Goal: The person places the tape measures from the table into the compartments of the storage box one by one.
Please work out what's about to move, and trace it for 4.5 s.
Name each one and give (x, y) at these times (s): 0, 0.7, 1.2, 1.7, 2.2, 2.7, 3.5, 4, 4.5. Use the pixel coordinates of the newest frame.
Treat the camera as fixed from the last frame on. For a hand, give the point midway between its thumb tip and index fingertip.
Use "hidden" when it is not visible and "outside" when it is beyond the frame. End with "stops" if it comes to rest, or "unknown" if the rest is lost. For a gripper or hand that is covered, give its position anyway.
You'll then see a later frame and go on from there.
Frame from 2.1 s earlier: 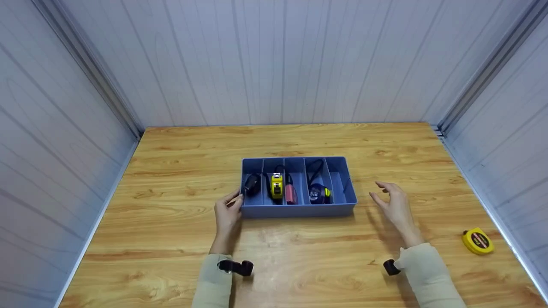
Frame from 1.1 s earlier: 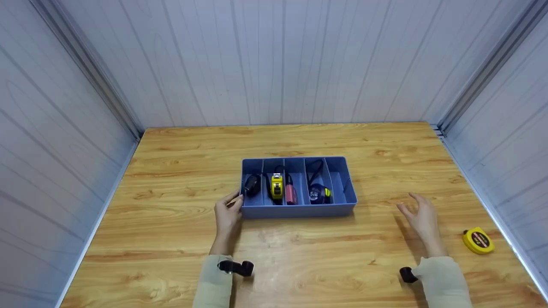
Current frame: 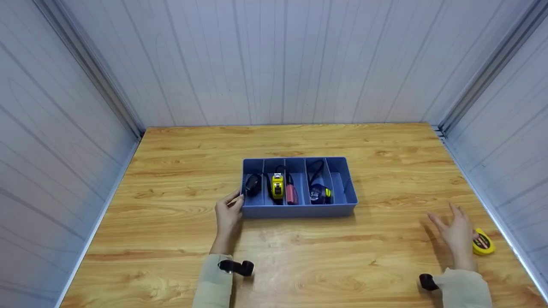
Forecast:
yellow tape measure with round black label: (480, 242) (480, 242) (480, 242) (480, 242) (477, 239) (476, 239) (472, 237) (463, 231) (453, 223)
right hand: (437, 206) (457, 215) (465, 220) (466, 226) (467, 229) (470, 231) (467, 229) (456, 224) (447, 218)

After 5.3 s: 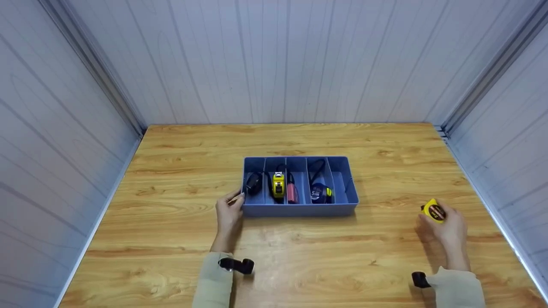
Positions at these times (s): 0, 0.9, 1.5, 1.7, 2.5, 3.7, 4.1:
yellow tape measure with round black label: (435, 211) (407, 200) (389, 192) (385, 189) (363, 181) (349, 174) (347, 175)
right hand: (428, 206) (400, 194) (381, 188) (376, 185) (354, 177) (340, 171) (341, 173)

